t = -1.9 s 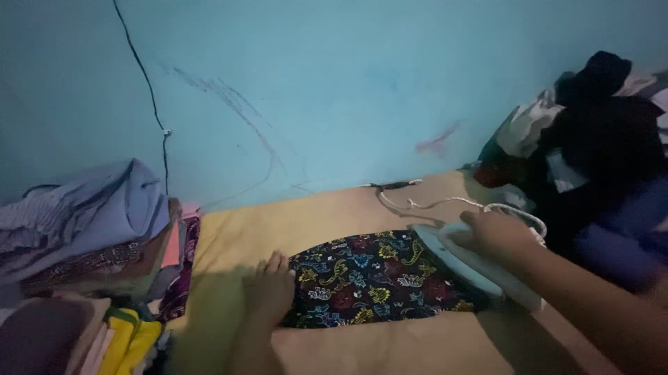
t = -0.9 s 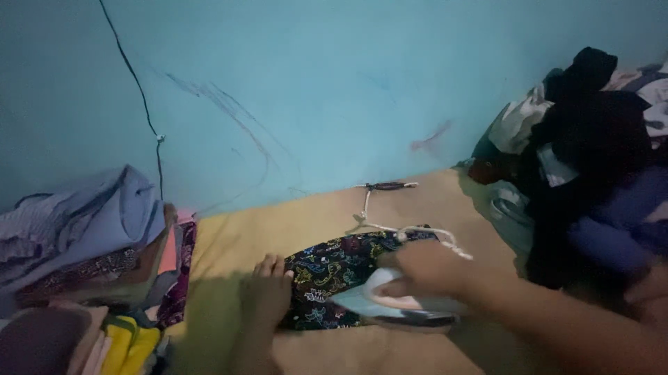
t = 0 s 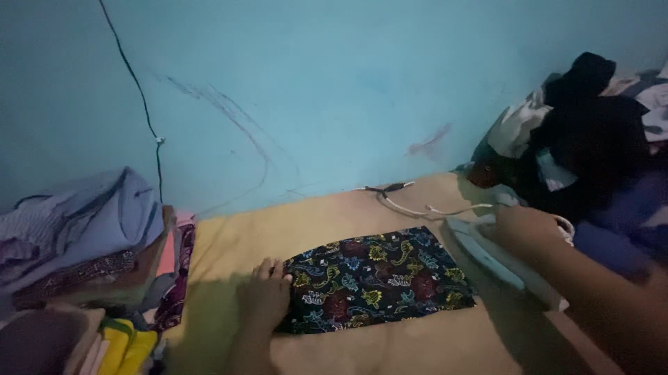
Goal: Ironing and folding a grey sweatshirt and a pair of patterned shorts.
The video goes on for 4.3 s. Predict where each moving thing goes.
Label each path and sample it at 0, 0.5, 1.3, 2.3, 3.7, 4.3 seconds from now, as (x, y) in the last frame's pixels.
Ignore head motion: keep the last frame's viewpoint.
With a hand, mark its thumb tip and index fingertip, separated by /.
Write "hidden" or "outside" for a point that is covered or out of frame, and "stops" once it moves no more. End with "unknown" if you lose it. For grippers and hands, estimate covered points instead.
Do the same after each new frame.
black patterned shorts: (371, 281) (339, 279) (337, 297) (359, 332) (369, 313) (384, 314)
left hand: (288, 276)/(278, 260) (273, 274)/(258, 270) (268, 281)/(265, 282) (271, 273)/(279, 258) (387, 324)/(353, 277) (334, 281)/(326, 285)
right hand: (481, 234)/(499, 226) (409, 238)/(393, 223) (400, 285)/(392, 249) (315, 319)/(312, 284) (376, 294)/(386, 261) (473, 233)/(483, 198)

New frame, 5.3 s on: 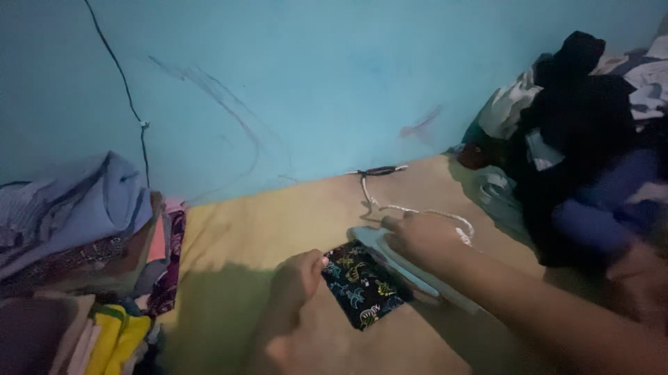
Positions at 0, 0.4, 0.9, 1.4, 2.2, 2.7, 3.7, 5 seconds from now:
black patterned shorts: (363, 285) (363, 285) (363, 285) (363, 285) (395, 275) (382, 272) outside outside
white and blue clothes iron: (415, 269) (467, 279) (358, 289) (417, 321) (491, 183) (485, 185) stops
left hand: (325, 260)/(320, 264) (326, 259)/(321, 265) (268, 241)/(272, 243) (285, 240)/(285, 240) (346, 250)/(343, 249) (330, 242)/(350, 242) outside (293, 291)/(251, 251)
right hand: (389, 241)/(385, 225) (436, 251)/(430, 233) (338, 262)/(335, 244) (387, 295)/(379, 275) (509, 179)/(505, 175) (514, 195)/(533, 166) outside (395, 275)/(396, 224)

